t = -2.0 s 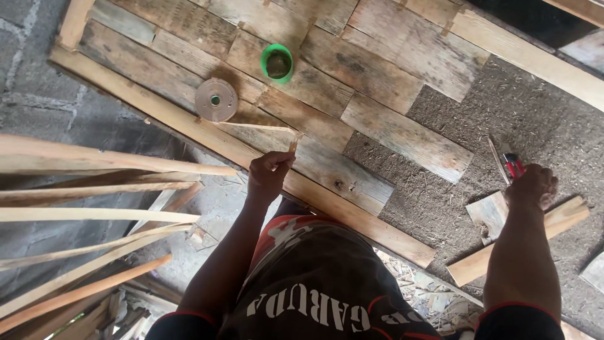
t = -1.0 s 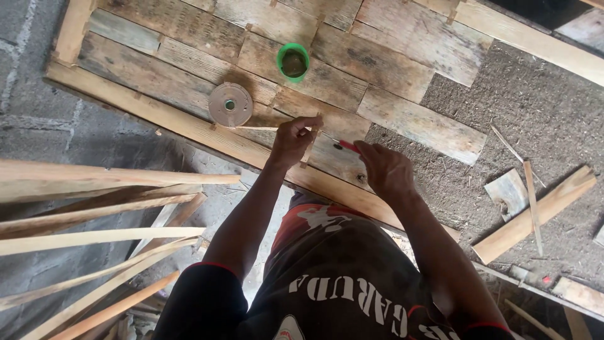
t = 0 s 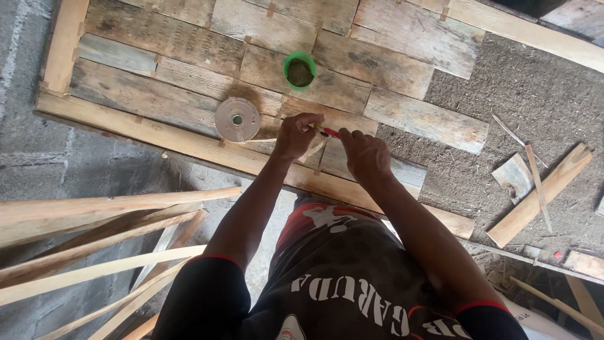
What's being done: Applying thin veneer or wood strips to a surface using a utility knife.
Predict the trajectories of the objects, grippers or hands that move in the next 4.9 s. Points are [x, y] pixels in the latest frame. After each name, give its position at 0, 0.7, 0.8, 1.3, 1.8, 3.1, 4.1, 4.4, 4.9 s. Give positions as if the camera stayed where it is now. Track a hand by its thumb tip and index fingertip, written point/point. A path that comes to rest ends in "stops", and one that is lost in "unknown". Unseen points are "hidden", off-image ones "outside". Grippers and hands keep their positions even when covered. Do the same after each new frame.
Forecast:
red utility knife: [332, 133] [351, 136] [349, 137] [342, 129] [333, 135] [327, 131] [341, 137] [330, 137] [328, 135]
left hand: [317, 129]/[321, 116] [312, 124]/[310, 120] [309, 125]/[309, 122] [300, 128]/[301, 115] [306, 130]/[307, 115] [313, 128]/[316, 115] [305, 131]/[306, 118] [303, 132]/[306, 119] [309, 131]/[311, 120]
right hand: [351, 148]/[347, 136] [360, 149]/[362, 145] [358, 148]/[359, 143] [350, 141]/[346, 129] [346, 143]/[342, 132] [347, 143]/[338, 130] [352, 147]/[349, 134] [346, 146]/[340, 133] [344, 142]/[337, 132]

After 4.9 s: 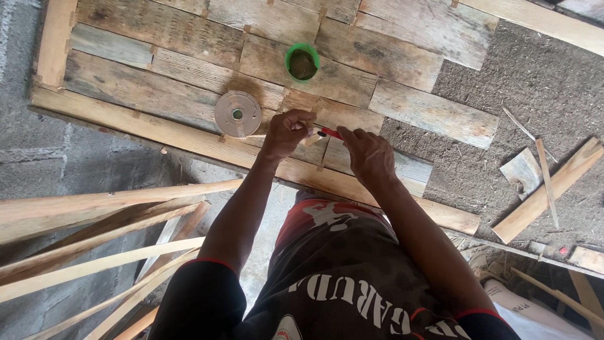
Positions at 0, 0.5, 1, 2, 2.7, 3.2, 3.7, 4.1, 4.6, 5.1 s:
red utility knife: [330, 132] [329, 131] [342, 133] [334, 133] [330, 132] [326, 133] [342, 133] [344, 133] [335, 129] [330, 132]
right hand: [347, 139]/[340, 128] [348, 143]/[340, 130] [355, 143]/[353, 133] [349, 140]/[344, 129] [349, 141]/[341, 128] [346, 145]/[337, 127] [355, 144]/[354, 133] [356, 145]/[354, 132] [348, 139]/[346, 125] [347, 139]/[341, 128]

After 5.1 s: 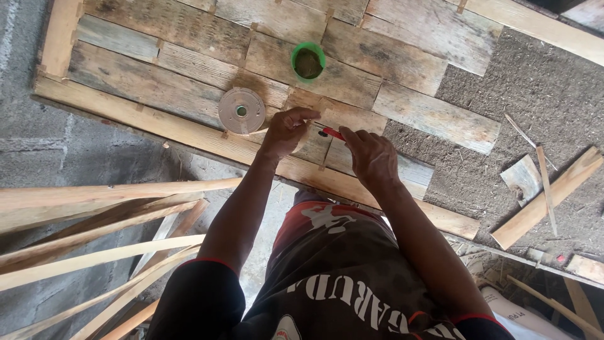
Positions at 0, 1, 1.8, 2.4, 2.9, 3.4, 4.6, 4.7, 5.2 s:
red utility knife: [332, 133] [337, 135] [345, 130] [328, 134] stops
left hand: [309, 125]/[316, 115] [313, 127]/[320, 103] [307, 121]/[305, 109] [308, 127]/[312, 112] [309, 127]/[314, 112] [314, 125]/[320, 111] [305, 126]/[310, 112] stops

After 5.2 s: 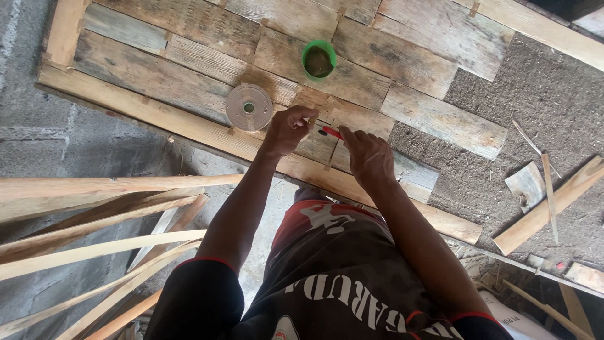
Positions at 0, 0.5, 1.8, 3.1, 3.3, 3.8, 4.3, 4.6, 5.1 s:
red utility knife: [332, 132] [334, 136] [346, 136] [358, 135] [361, 135] [369, 132] [360, 132] [348, 136] [345, 134]
left hand: [313, 125]/[317, 114] [316, 126]/[320, 118] [219, 67]/[216, 62] [270, 37]/[262, 41] [296, 45]/[291, 46] [317, 127]/[316, 126] [319, 126]/[321, 116] [318, 124]/[323, 114] [322, 127]/[329, 112]
right hand: [348, 142]/[343, 129] [351, 150]/[347, 135] [358, 149]/[356, 134] [368, 145]/[367, 131] [371, 145]/[370, 132] [375, 144]/[372, 130] [366, 144]/[366, 131] [358, 147]/[357, 133] [356, 145]/[355, 132]

